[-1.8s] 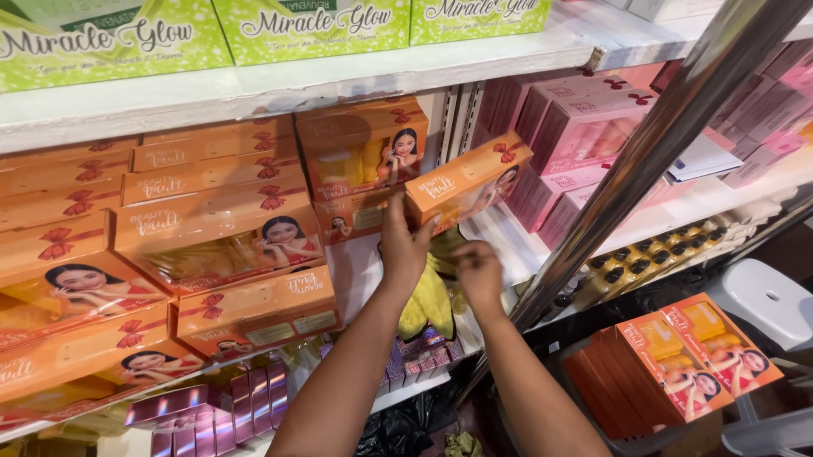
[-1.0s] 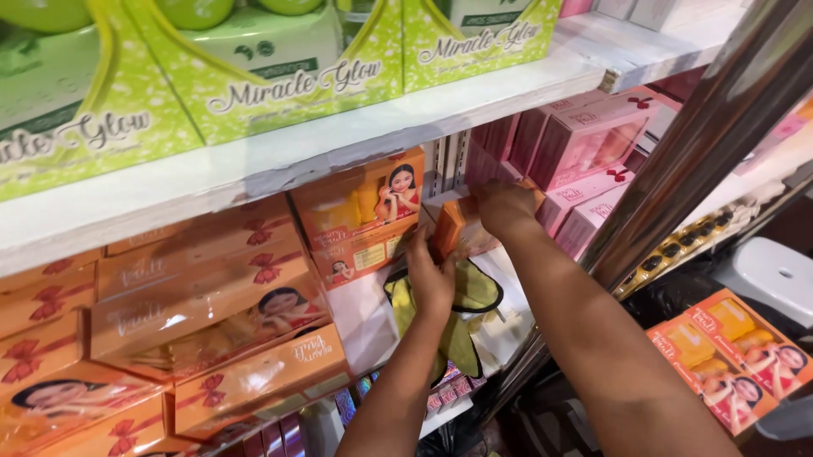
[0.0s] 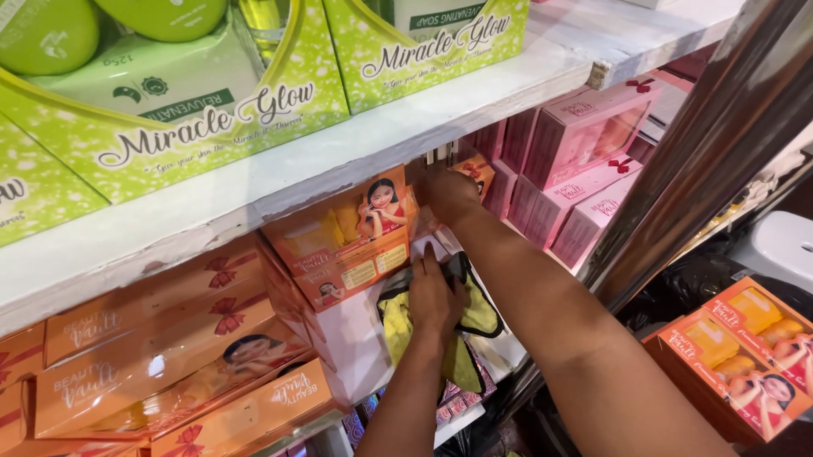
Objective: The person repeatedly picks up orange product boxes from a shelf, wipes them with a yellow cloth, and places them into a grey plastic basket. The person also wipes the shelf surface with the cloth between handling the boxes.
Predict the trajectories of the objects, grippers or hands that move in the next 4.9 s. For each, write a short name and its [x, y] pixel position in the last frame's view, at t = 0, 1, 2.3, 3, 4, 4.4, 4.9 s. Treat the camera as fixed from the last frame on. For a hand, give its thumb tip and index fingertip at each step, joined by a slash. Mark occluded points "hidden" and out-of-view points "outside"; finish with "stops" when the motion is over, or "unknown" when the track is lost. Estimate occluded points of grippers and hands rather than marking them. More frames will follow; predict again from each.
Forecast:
yellow and grey cloth: [451, 317] [451, 317] [442, 334] [430, 353] [409, 286] [413, 326] [433, 334]
orange Beauty Vault box: [457, 188] [450, 180] [454, 187] [418, 251] stops
orange Beauty Vault box: [343, 222] [343, 222] [343, 222] [343, 222] [332, 230] [350, 258] [388, 323]
left hand: [456, 279]/[426, 244] [459, 274]/[424, 240] [440, 272]/[434, 258] [376, 294]/[358, 255] [303, 236]/[291, 192] [365, 282]/[340, 224] [392, 354]/[358, 316]
right hand: [431, 189]/[430, 176] [424, 188]/[422, 175] [434, 199]/[427, 164] [389, 385]/[376, 327] [412, 268]/[444, 218] [401, 297]/[451, 246] [419, 309]/[437, 263]

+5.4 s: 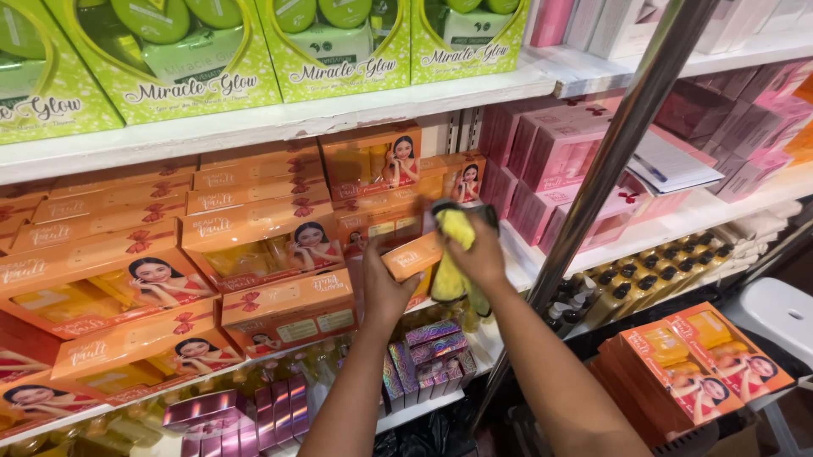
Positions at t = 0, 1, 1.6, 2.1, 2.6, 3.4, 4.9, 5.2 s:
yellow and grey cloth: [457, 248] [487, 249] [467, 284] [496, 245] [480, 310] [461, 326] [394, 291] [394, 291]
orange Beauty Vault box: [422, 255] [430, 249] [437, 239] [443, 246] [441, 246] [453, 256] [472, 234] [473, 204]
left hand: [422, 274]/[386, 240] [398, 261]/[394, 252] [435, 269]/[425, 257] [423, 280]/[441, 275] [415, 281]/[411, 272] [412, 279]/[437, 283] [446, 248]/[422, 225] [459, 245]/[426, 214]
right hand: [446, 241]/[461, 217] [489, 219]/[505, 209] [463, 282]/[490, 268] [513, 209]/[471, 202] [491, 268]/[470, 272] [468, 279]/[448, 274] [481, 235]/[461, 209] [477, 205]/[465, 182]

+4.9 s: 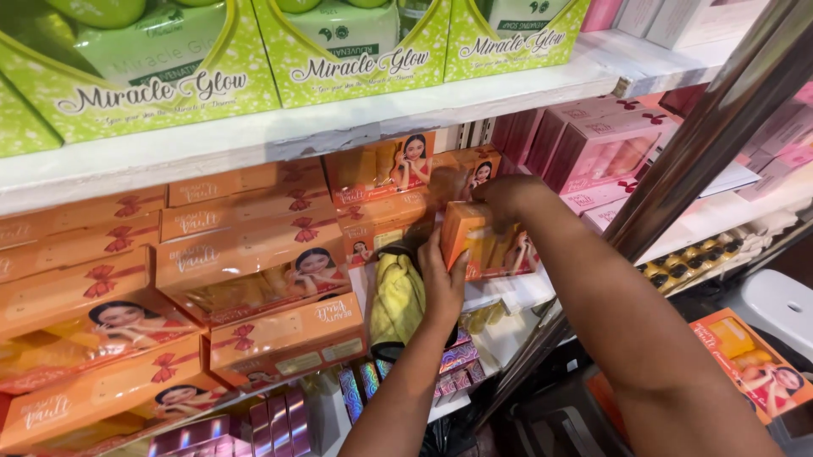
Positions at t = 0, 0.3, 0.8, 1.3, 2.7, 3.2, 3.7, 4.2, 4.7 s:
yellow and grey cloth: [398, 301] [398, 301] [398, 301] [398, 301] [430, 311] [440, 287] [465, 281] [477, 275] [484, 273]
orange Beauty Vault box: [495, 237] [493, 201] [473, 193] stops
orange Beauty Vault box: [385, 228] [385, 228] [385, 228] [385, 228] [385, 228] [385, 228] [390, 225] [397, 222] [427, 226]
left hand: [466, 252]/[437, 227] [476, 247]/[438, 212] [467, 267]/[441, 225] [469, 267]/[443, 222] [412, 250]/[410, 232] [394, 243]/[367, 208] [383, 246]/[374, 213] [388, 235]/[383, 205] [415, 233]/[408, 213]
right hand: [505, 238]/[480, 207] [497, 202]/[481, 175] [464, 174]/[455, 170] [460, 187]/[456, 173] [404, 260]/[402, 240] [448, 288]/[459, 253] [482, 268]/[500, 257] [493, 265]/[509, 254] [505, 259]/[517, 250]

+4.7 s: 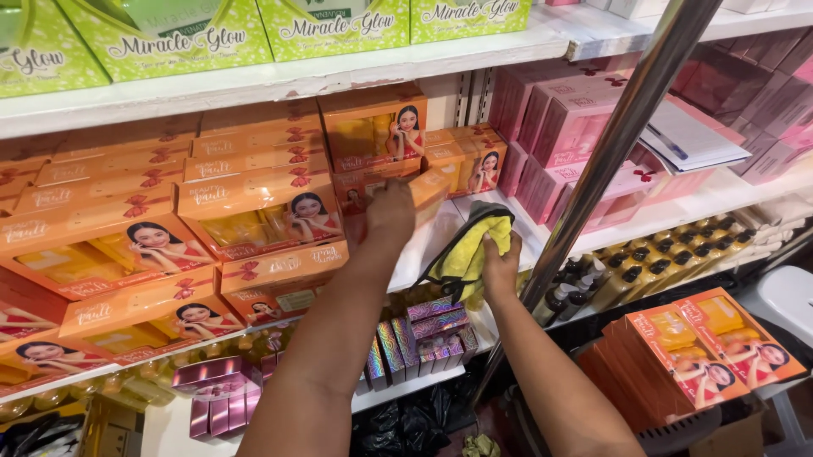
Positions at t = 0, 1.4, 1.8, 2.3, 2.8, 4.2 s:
yellow and grey cloth: [471, 251] [443, 285] [475, 257] [463, 277] [446, 260] [500, 244]
orange Beauty Vault box: [413, 198] [438, 257] [434, 252] [426, 232] [410, 233] [457, 234]
left hand: [403, 205]/[397, 186] [412, 258]/[412, 246] [399, 243]/[399, 232] [412, 242]/[393, 239] [417, 240]/[392, 236] [428, 237]/[416, 208]
right hand: [488, 235]/[502, 228] [439, 294]/[461, 263] [482, 246]/[488, 235] [466, 284]/[478, 261] [433, 282]/[456, 248] [507, 223]/[478, 215]

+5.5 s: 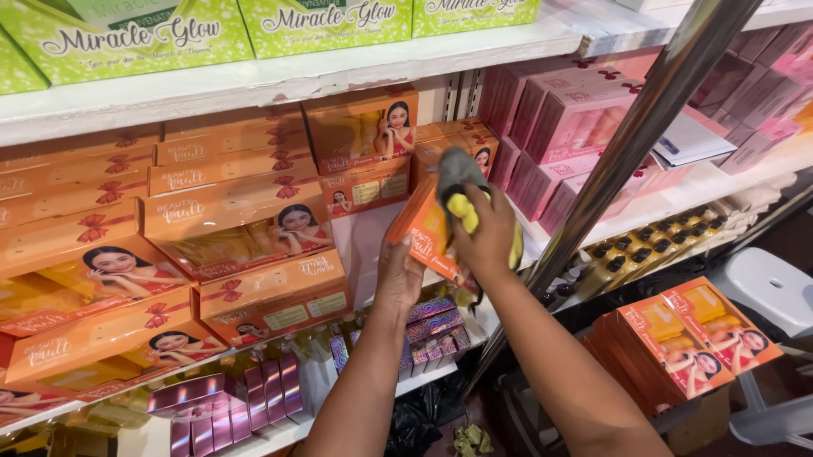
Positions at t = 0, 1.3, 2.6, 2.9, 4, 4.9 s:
yellow and grey cloth: [465, 203] [426, 218] [417, 249] [382, 241] stops
orange Beauty Vault box: [436, 228] [418, 238] [422, 166] [404, 165] [421, 131] [453, 121]
left hand: [409, 236]/[408, 215] [417, 256]/[397, 235] [408, 207]/[380, 184] [412, 209]/[391, 189] [453, 233]/[425, 199] [451, 238]/[423, 204]
right hand: [456, 217]/[467, 184] [429, 228]/[425, 195] [420, 240]/[439, 206] [467, 222]/[474, 199] [470, 167]/[456, 160] [465, 207]/[472, 159]

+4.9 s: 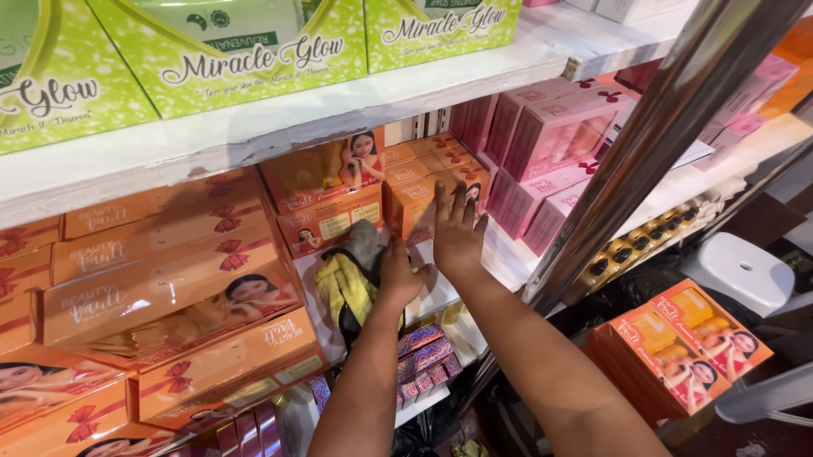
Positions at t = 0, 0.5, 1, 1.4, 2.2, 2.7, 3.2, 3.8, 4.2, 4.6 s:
yellow and grey cloth: [349, 282] [349, 282] [346, 306] [407, 316] [463, 234] [479, 229] [539, 229] [461, 262] [390, 300] [494, 243]
orange Beauty Vault box: [438, 199] [470, 253] [522, 301] stops
orange Beauty Vault box: [324, 170] [324, 170] [324, 170] [324, 170] [336, 162] [356, 173] [416, 209] [417, 289] [434, 280] [436, 283]
left hand: [430, 266]/[396, 231] [421, 265]/[397, 232] [388, 301]/[374, 268] [384, 217]/[363, 166] [349, 160]/[323, 127] [339, 162]/[329, 141] [391, 213]/[381, 181] [412, 300]/[374, 243] [394, 285]/[367, 263] [418, 300]/[391, 281]
right hand: [443, 234]/[446, 182] [431, 254]/[452, 199] [364, 320]/[363, 279] [409, 325]/[412, 269] [451, 248]/[471, 204] [463, 243]/[476, 207] [507, 242]/[544, 204] [454, 280]/[466, 225] [397, 325]/[384, 273] [478, 263]/[498, 234]

